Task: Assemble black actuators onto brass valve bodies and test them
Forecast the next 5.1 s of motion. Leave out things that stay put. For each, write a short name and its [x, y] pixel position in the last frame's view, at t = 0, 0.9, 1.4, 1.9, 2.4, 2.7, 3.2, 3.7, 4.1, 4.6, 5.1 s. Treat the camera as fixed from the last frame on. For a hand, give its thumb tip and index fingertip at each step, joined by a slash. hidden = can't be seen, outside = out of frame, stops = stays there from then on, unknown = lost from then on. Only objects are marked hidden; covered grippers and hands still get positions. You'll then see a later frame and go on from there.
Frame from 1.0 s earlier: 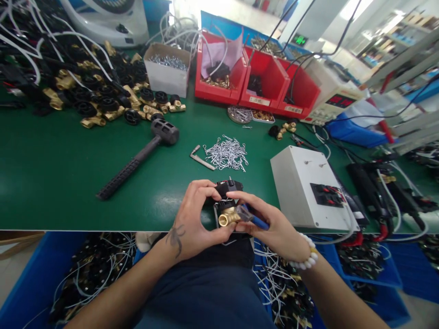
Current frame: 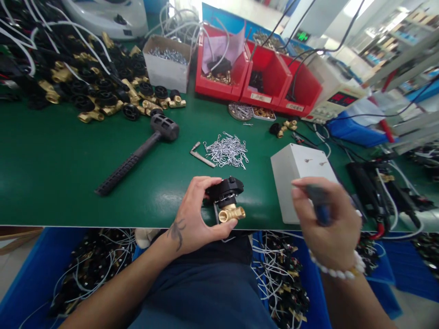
blue-handled cutting pliers: [320, 203] [254, 205] [312, 201] [274, 202] [278, 200] [252, 211] [335, 196] [254, 212] [258, 213] [299, 203] [255, 212]
left hand: [230, 218]/[222, 182] [229, 216]/[224, 179] [231, 217]/[225, 179] [231, 217]/[226, 180] [230, 218]/[225, 180] [231, 219]/[227, 182] [231, 217]/[225, 181] [230, 217]/[220, 201] [229, 219]/[219, 204] stops
right hand: [289, 193]/[286, 186] [276, 202]/[268, 198] [289, 196]/[286, 189] [282, 200]/[276, 195] [284, 197]/[277, 192] [274, 205]/[262, 202] [290, 196]/[285, 191] [242, 222]/[232, 191] [236, 220]/[226, 199] [279, 198]/[271, 192] [274, 207]/[264, 203]

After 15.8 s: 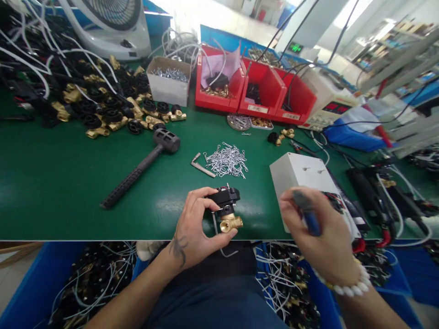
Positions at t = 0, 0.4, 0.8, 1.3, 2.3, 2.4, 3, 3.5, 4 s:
black actuator with brass valve body: [226, 207] [227, 209] [227, 209] [229, 212] [225, 209] [225, 210] [226, 210] [224, 205] [242, 213]
blue-handled cutting pliers: [307, 210] [315, 210] [249, 215] [250, 227] [252, 216] [253, 214] [249, 215] [259, 201] hidden
left hand: [229, 226]/[217, 212] [229, 226]/[218, 212] [229, 226]/[218, 212] [228, 228]/[223, 214] [228, 226]/[216, 212] [228, 225]/[217, 212] [228, 226]/[216, 212] [225, 222]/[213, 210] [260, 249]/[243, 222]
right hand: [278, 206]/[271, 202] [282, 205]/[277, 199] [268, 215]/[260, 213] [233, 235]/[224, 213] [273, 212]/[262, 207] [269, 213]/[258, 209] [267, 213]/[256, 211] [252, 205]/[253, 197] [252, 216]/[242, 181]

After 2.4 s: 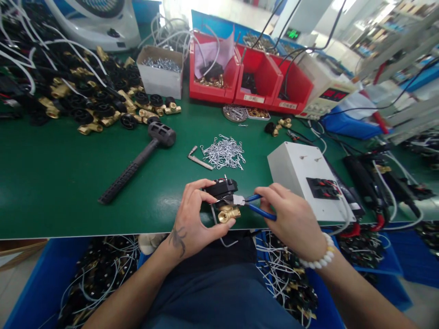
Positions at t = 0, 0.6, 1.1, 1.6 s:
black actuator with brass valve body: [224, 200] [225, 200] [223, 196] [241, 201]
blue-handled cutting pliers: [252, 204] [248, 205] [258, 191] hidden
left hand: [227, 215]/[216, 202] [227, 215]/[216, 202] [225, 212]/[212, 200] [259, 235]/[242, 209]
right hand: [268, 202]/[257, 198] [266, 202]/[254, 200] [251, 195]/[252, 188] [251, 204]/[241, 171]

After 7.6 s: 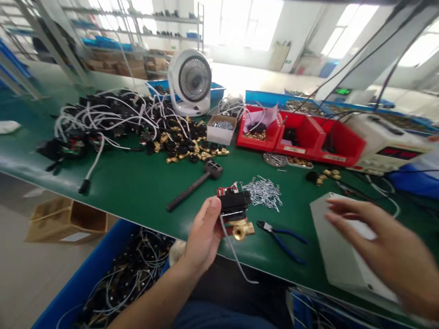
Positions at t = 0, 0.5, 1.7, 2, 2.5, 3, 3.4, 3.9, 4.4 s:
black actuator with brass valve body: [235, 210] [239, 212] [242, 215] [240, 214] [243, 216] [245, 220] [249, 224] stops
blue-handled cutting pliers: [280, 237] [280, 237] [292, 239] [272, 234] [308, 242] [276, 233] [289, 234] stops
left hand: [221, 194]/[228, 199] [228, 198]/[232, 197] [231, 203]/[238, 202] [230, 202]/[238, 203] [232, 203]/[238, 201] [233, 207]/[237, 200] [235, 216]/[237, 201] stops
right hand: [328, 217]/[326, 206] [273, 248]/[282, 226] [280, 237]/[275, 229] [274, 238]/[267, 230] [285, 235]/[281, 227] [269, 237]/[276, 220] [253, 229]/[256, 210] stops

